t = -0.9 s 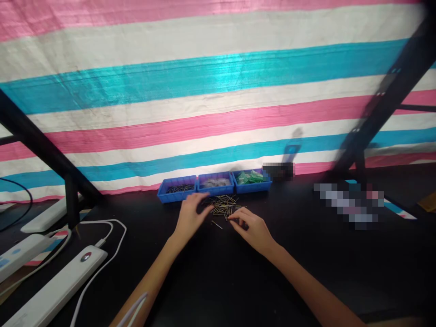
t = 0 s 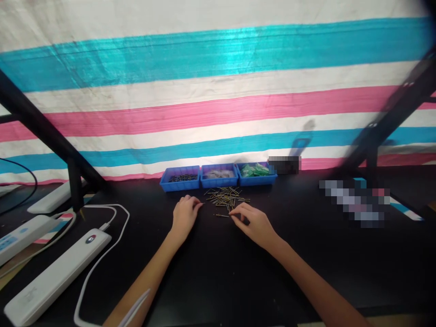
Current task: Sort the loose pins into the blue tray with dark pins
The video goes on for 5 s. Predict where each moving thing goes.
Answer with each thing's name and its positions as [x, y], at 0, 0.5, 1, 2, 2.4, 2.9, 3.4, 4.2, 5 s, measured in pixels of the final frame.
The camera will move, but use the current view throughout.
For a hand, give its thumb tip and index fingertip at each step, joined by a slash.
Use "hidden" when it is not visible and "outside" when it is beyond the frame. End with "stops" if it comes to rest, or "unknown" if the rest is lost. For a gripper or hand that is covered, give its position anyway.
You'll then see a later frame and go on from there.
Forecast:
thin metal pin: [222, 215] [230, 214] [231, 214] [223, 216] [226, 217] [229, 216] [231, 216] [231, 213] [207, 196]
left hand: [201, 203]/[200, 206] [230, 215]/[229, 216] [231, 214]/[230, 215] [205, 188]/[201, 178] [225, 216]/[224, 216] [230, 215]/[228, 216] [234, 222]/[231, 220] [231, 220]/[232, 218] [209, 198]/[208, 194]

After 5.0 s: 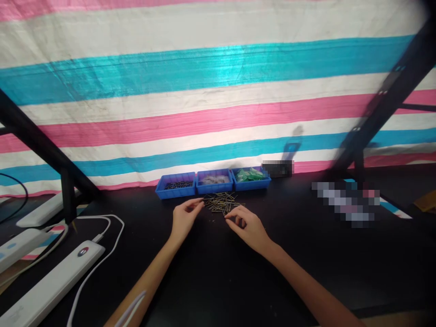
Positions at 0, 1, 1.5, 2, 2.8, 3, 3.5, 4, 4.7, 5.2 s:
thin metal pin: hidden [240, 217] [229, 218] [226, 215] [228, 215] [227, 216] [227, 218] [188, 183] hidden hidden
left hand: [204, 205]/[203, 200] [225, 223]/[225, 226] [226, 222]/[227, 215] [225, 218]/[228, 219] [225, 218]/[226, 219] [225, 217]/[225, 220] [226, 219]/[226, 219] [194, 185]/[185, 175] [219, 218]/[221, 216] [216, 216]/[215, 213]
right hand: [230, 221]/[227, 220] [241, 218]/[240, 215] [234, 219]/[233, 219] [231, 217]/[226, 215] [232, 217]/[229, 215] [231, 218]/[230, 218] [231, 219]/[230, 219] [235, 214]/[232, 212] [236, 218]/[231, 216] [240, 216]/[237, 207]

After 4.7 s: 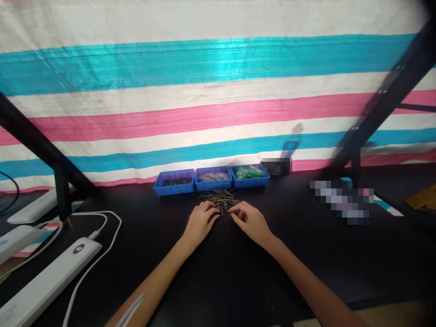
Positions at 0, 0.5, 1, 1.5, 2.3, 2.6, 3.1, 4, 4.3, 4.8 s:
left hand: [218, 215]/[220, 213] [214, 213]/[213, 210] [217, 214]/[216, 215] [217, 215]/[220, 213] [217, 214]/[220, 209] [218, 214]/[220, 209] [218, 213]/[222, 211] [224, 218]/[227, 213] [228, 220]/[229, 217] [225, 215]/[227, 212]
right hand: [234, 215]/[230, 213] [239, 212]/[236, 204] [234, 218]/[228, 209] [232, 220]/[226, 212] [229, 221]/[224, 208] [227, 224]/[223, 212] [233, 217]/[228, 207] [234, 215]/[230, 212] [230, 214]/[227, 205] [227, 218]/[223, 217]

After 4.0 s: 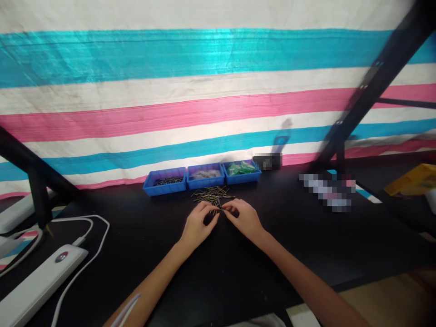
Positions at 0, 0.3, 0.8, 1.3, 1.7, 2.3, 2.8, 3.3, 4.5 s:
thin metal pin: [221, 210] [221, 211] [218, 210] [219, 212] [219, 211] [220, 212] [175, 187] hidden hidden
left hand: [217, 215]/[220, 210] [221, 217]/[222, 214] [217, 212]/[220, 209] [219, 214]/[220, 211] [219, 215]/[218, 214] [220, 217]/[220, 217] [176, 189]/[174, 184] [171, 182]/[170, 176] [219, 218]/[221, 217]
right hand: [227, 211]/[223, 208] [223, 211]/[220, 203] [219, 215]/[216, 214] [218, 221]/[215, 220] [222, 209]/[221, 210] [222, 210]/[221, 211] [227, 204]/[228, 193] [224, 210]/[223, 202] [228, 209]/[222, 204]

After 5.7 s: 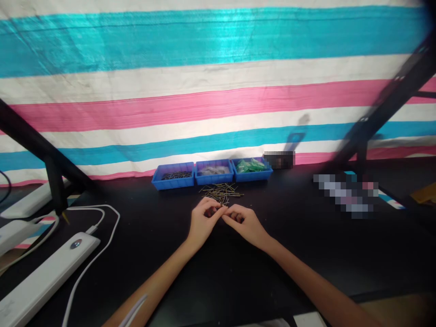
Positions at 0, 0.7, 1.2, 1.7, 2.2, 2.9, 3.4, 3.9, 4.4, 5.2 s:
thin metal pin: [225, 210] [211, 194] [179, 184] [182, 193] [187, 197] [224, 207] [228, 210] [227, 208] [223, 206] hidden
left hand: [225, 208]/[224, 210] [211, 199]/[209, 194] [181, 184]/[178, 182] [179, 181]/[174, 173] [192, 197]/[191, 197] [223, 208]/[223, 206] [227, 212]/[226, 211] [225, 210]/[224, 209] [219, 207]/[219, 204] [223, 220]/[229, 209]
right hand: [225, 217]/[224, 219] [234, 204]/[231, 204] [233, 206]/[230, 206] [232, 207]/[230, 207] [231, 210]/[228, 209] [227, 216]/[225, 212] [228, 217]/[227, 218] [232, 209]/[231, 210] [231, 208]/[230, 209] [231, 214]/[227, 204]

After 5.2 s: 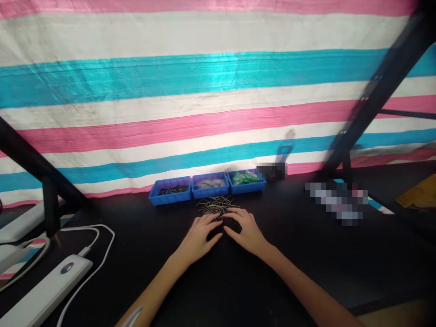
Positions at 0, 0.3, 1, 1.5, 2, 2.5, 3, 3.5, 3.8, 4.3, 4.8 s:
left hand: [220, 234]/[226, 223] [221, 236]/[227, 225] [217, 230]/[220, 232] [215, 228]/[218, 228] [210, 224]/[213, 223] [217, 228]/[219, 227] [220, 228]/[221, 223] [220, 224]/[221, 222] [220, 225]/[221, 223] [221, 227]/[222, 225] [221, 229]/[222, 228]
right hand: [228, 227]/[223, 217] [227, 229]/[219, 217] [226, 230]/[224, 223] [229, 227]/[227, 222] [231, 226]/[226, 222] [232, 224]/[233, 226] [230, 219]/[229, 220] [226, 224]/[225, 225] [226, 225]/[224, 226] [224, 231]/[222, 230] [227, 223]/[227, 223]

